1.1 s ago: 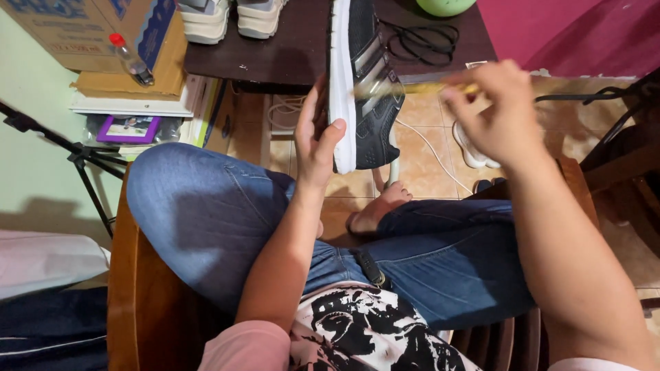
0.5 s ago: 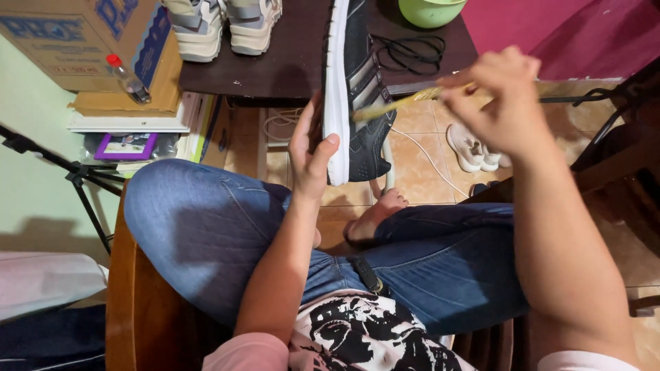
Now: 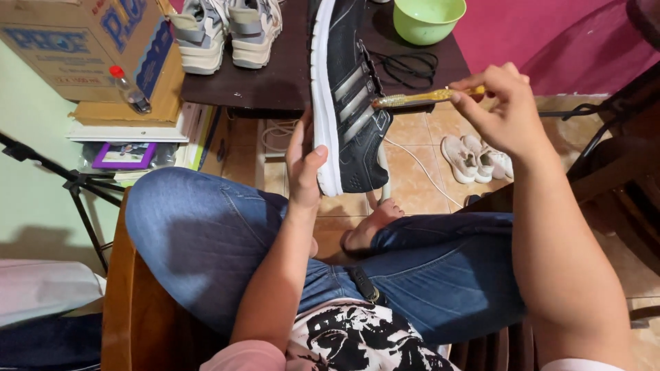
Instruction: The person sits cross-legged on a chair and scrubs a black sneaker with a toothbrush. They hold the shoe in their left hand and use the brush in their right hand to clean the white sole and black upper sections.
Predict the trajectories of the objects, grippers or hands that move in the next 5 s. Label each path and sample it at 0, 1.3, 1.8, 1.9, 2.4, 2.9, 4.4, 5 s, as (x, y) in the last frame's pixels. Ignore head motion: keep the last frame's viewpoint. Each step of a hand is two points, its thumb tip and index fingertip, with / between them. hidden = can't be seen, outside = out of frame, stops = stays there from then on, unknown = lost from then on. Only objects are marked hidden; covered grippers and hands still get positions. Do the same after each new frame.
black sneaker with white sole and silver stripes: (346, 91) (357, 98) (366, 110) (364, 107) (358, 102) (365, 102) (361, 111) (365, 115)
yellow toothbrush: (429, 97) (420, 96) (434, 81) (417, 106) (434, 106) (411, 131) (413, 125) (400, 128)
left hand: (323, 148)/(309, 104) (324, 153)/(323, 106) (327, 158)/(336, 115) (328, 153)/(334, 111) (322, 155)/(326, 107) (332, 158)/(330, 111) (349, 148)/(330, 108) (357, 153)/(336, 107)
right hand: (450, 100)/(454, 89) (437, 100)/(441, 91) (453, 86)/(458, 77) (438, 106)/(442, 98) (454, 107)/(462, 96) (428, 131)/(437, 116) (427, 128)/(437, 115) (412, 129)/(424, 118)

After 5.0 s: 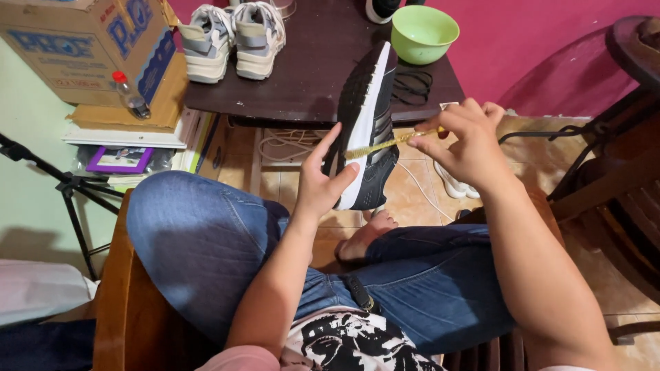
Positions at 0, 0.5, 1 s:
yellow toothbrush: (397, 141) (415, 114) (393, 127)
right hand: (409, 142)/(420, 132) (434, 120)/(447, 113) (402, 132)/(419, 126)

